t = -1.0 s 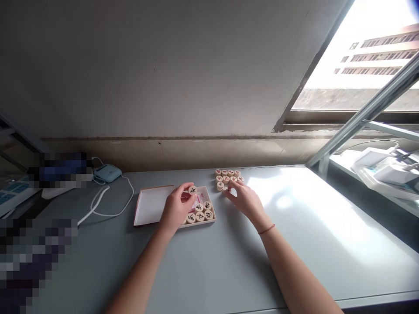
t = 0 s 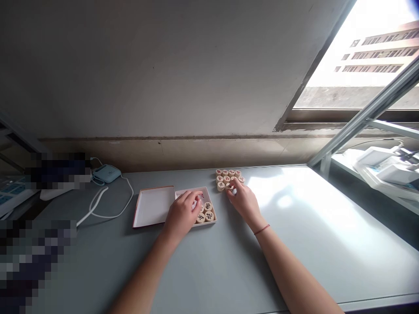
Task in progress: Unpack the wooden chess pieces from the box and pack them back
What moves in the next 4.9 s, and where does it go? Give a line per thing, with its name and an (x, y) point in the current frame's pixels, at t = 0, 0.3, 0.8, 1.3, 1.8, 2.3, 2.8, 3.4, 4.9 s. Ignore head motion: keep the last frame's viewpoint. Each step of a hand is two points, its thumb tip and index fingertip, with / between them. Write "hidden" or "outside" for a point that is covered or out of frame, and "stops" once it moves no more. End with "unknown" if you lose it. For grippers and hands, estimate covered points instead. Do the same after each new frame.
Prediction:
round wooden chess piece: hidden hidden hidden (206, 196) (236, 189) (237, 189) hidden hidden hidden
round wooden chess piece: hidden hidden hidden (196, 195) (194, 191) (206, 198) (238, 187) hidden (238, 185)
left hand: (198, 200)/(204, 195) (199, 203)/(202, 205) (201, 202)/(200, 205) (200, 192)/(199, 195) (197, 196)/(196, 187) (203, 203)/(205, 196) (200, 200)/(203, 197) (201, 202)/(203, 206) (205, 195)/(205, 191)
right hand: (231, 191)/(230, 188) (226, 189)/(226, 188) (215, 198)/(211, 197) (210, 199)/(204, 194) (240, 191)/(239, 192) (204, 202)/(203, 199) (240, 190)/(239, 188) (226, 192)/(225, 191) (212, 199)/(209, 193)

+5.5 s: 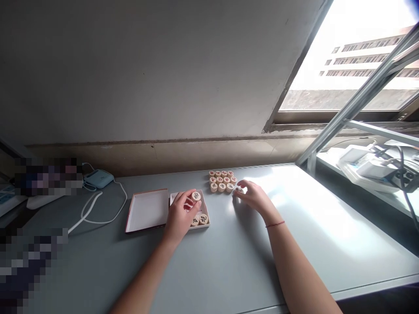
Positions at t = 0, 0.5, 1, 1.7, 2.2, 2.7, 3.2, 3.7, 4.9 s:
round wooden chess piece: (196, 195) (213, 193) (241, 189) (238, 186) stops
round wooden chess piece: hidden hidden (176, 221) (176, 221) (176, 221) (176, 221) (176, 221) (176, 219) (199, 205)
left hand: (198, 202)/(197, 192) (200, 205)/(201, 193) (172, 200)/(174, 197) (171, 202)/(175, 203) (177, 203)/(179, 206) (179, 209)/(177, 211) (182, 210)/(183, 209) (178, 218)/(179, 218) (197, 202)/(193, 202)
right hand: (237, 189)/(238, 187) (213, 196)/(212, 193) (240, 193)/(243, 189) (238, 190)/(241, 189) (229, 188)/(229, 186) (205, 204)/(202, 200) (213, 200)/(212, 201) (219, 199)/(217, 200) (199, 208)/(193, 204)

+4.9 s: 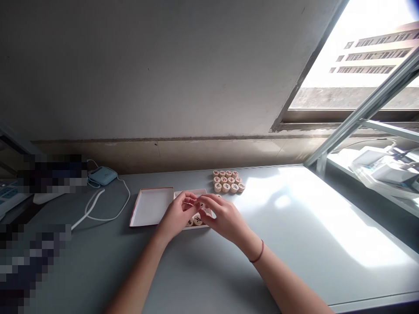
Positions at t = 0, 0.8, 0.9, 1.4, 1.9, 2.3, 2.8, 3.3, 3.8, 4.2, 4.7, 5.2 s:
round wooden chess piece: (188, 220) (188, 220) (188, 220) (188, 220) (200, 209) (230, 201) hidden hidden hidden hidden hidden hidden
round wooden chess piece: hidden hidden hidden hidden hidden hidden (192, 205) (229, 197) stops
round wooden chess piece: (198, 219) (198, 219) (198, 219) (198, 219) (198, 219) (198, 219) (198, 219) (198, 218) (198, 217) (201, 208) (242, 195) (235, 198)
round wooden chess piece: hidden hidden hidden hidden hidden hidden hidden hidden hidden hidden (199, 217) (214, 208)
left hand: (201, 202)/(197, 202) (203, 226)/(204, 212) (203, 226)/(204, 212) (193, 223)/(190, 216) (198, 205)/(198, 212) (195, 223)/(191, 221) (194, 206)/(193, 210) (202, 212)/(201, 208) (202, 221)/(202, 212) (205, 208)/(206, 208) (205, 221)/(201, 217) (196, 209)/(198, 215)
right hand: (203, 209)/(196, 204) (221, 201)/(218, 196) (223, 200)/(219, 195) (212, 201)/(212, 195) (204, 211)/(199, 210) (236, 203)/(233, 205) (210, 208)/(206, 200) (232, 198)/(233, 198) (231, 199)/(230, 197) (208, 213)/(203, 207) (242, 196)/(243, 197) (233, 198)/(234, 199)

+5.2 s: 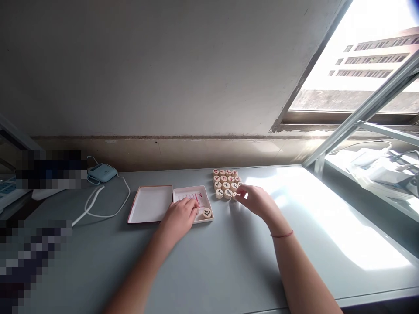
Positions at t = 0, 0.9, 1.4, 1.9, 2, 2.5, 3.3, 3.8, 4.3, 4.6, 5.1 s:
folded red-lined chessboard sheet: (191, 198) (191, 198) (191, 198) (191, 198) (191, 198) (191, 198) (191, 198) (191, 198) (191, 198) (191, 198) (181, 205)
round wooden chess piece: (214, 206) (237, 194) stops
round wooden chess piece: (207, 213) (207, 211) (207, 212) (210, 207) (231, 193) (246, 196) hidden hidden hidden hidden hidden
round wooden chess piece: hidden hidden hidden hidden (207, 213) (207, 214) (211, 205) (247, 191) (245, 192) stops
left hand: (197, 207)/(199, 213) (208, 212)/(211, 208) (210, 217)/(212, 213) (214, 212)/(213, 203) (214, 215)/(212, 204) (209, 219)/(209, 215) (213, 204)/(211, 208) (204, 224)/(209, 226) (206, 219)/(211, 219) (175, 196)/(175, 192) (172, 208)/(178, 200)
right hand: (233, 196)/(235, 198) (235, 198)/(242, 202) (235, 198)/(245, 202) (215, 201)/(219, 211) (231, 189)/(230, 198) (244, 195)/(255, 205) (212, 213)/(207, 206) (247, 192)/(249, 192) (246, 193)/(246, 195) (214, 195)/(211, 196) (198, 197)/(195, 198)

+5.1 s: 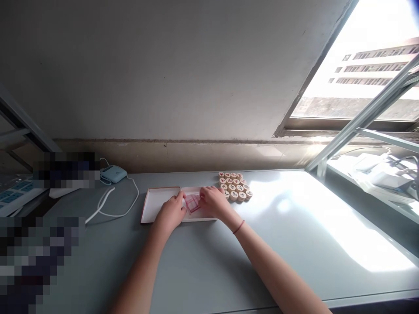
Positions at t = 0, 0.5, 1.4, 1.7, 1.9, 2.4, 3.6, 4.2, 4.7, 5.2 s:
white box tray: (198, 203) (202, 198) (202, 198) (202, 198) (202, 198) (202, 198) (202, 198) (203, 198) (203, 212) (207, 213)
folded red-lined chessboard sheet: (194, 202) (242, 212) (243, 213) (243, 213) (243, 213) (243, 213) (243, 213) (240, 212) (205, 211) (205, 208)
left hand: (181, 207)/(186, 200) (184, 203)/(189, 203) (200, 222)/(199, 230) (200, 222)/(198, 232) (199, 222)/(196, 232) (198, 221)/(196, 232) (202, 227)/(202, 233) (196, 214)/(201, 217) (208, 232)/(207, 230) (188, 195)/(192, 195)
right hand: (205, 198)/(203, 198) (248, 211)/(246, 201) (208, 227)/(212, 232) (207, 225)/(213, 233) (206, 223)/(212, 232) (205, 221)/(212, 231) (216, 230)/(217, 235) (248, 218)/(245, 221) (212, 216)/(210, 219) (207, 216)/(206, 219)

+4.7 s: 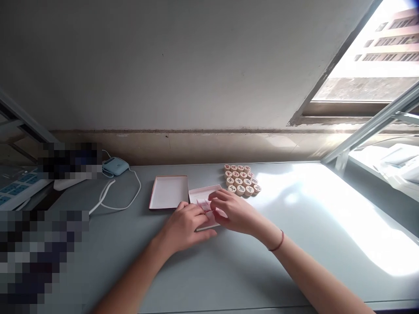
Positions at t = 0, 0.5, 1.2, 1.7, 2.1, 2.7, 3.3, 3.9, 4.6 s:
white box tray: (207, 208) (211, 207) (213, 215) (216, 222) stops
folded red-lined chessboard sheet: (208, 208) (209, 204) (212, 218) stops
round wooden chess piece: (227, 166) (227, 166) (223, 167) (217, 178) (207, 195) (204, 210) (201, 206) (197, 202) hidden
round wooden chess piece: hidden hidden hidden hidden (212, 195) (218, 196) (212, 199) (204, 204) hidden
left hand: (211, 229)/(211, 226) (191, 189)/(195, 189) (192, 195)/(196, 198) (195, 197)/(199, 201) (209, 200)/(213, 191) (201, 211)/(205, 212) (196, 204)/(200, 202) (192, 199)/(199, 200) (198, 207)/(204, 207)
right hand: (216, 212)/(214, 215) (210, 211)/(209, 214) (226, 169)/(225, 170) unknown

